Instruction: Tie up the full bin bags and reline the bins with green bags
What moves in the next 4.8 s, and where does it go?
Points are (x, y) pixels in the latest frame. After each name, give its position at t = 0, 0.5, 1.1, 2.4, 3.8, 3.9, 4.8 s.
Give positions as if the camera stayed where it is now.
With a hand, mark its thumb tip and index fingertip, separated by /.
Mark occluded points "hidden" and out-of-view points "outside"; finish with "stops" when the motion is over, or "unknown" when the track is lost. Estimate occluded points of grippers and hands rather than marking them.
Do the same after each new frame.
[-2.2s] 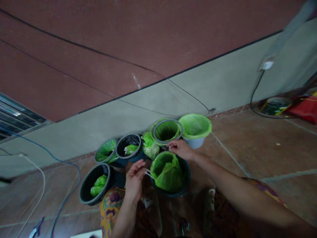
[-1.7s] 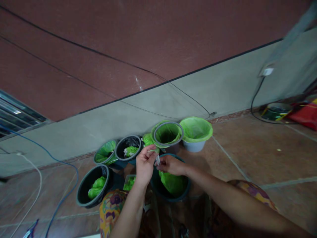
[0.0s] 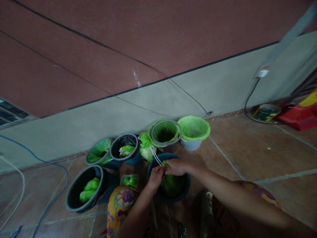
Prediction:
green bin bag with white drawstring: (171, 183) (172, 181) (174, 182) (170, 180) hidden hidden (164, 169)
left hand: (166, 166)/(166, 173) (164, 172)/(166, 171) (163, 171)/(166, 170) (159, 173)/(158, 178) unknown
right hand: (167, 171)/(168, 168) (171, 170)/(169, 171) (169, 172)/(163, 173) unknown

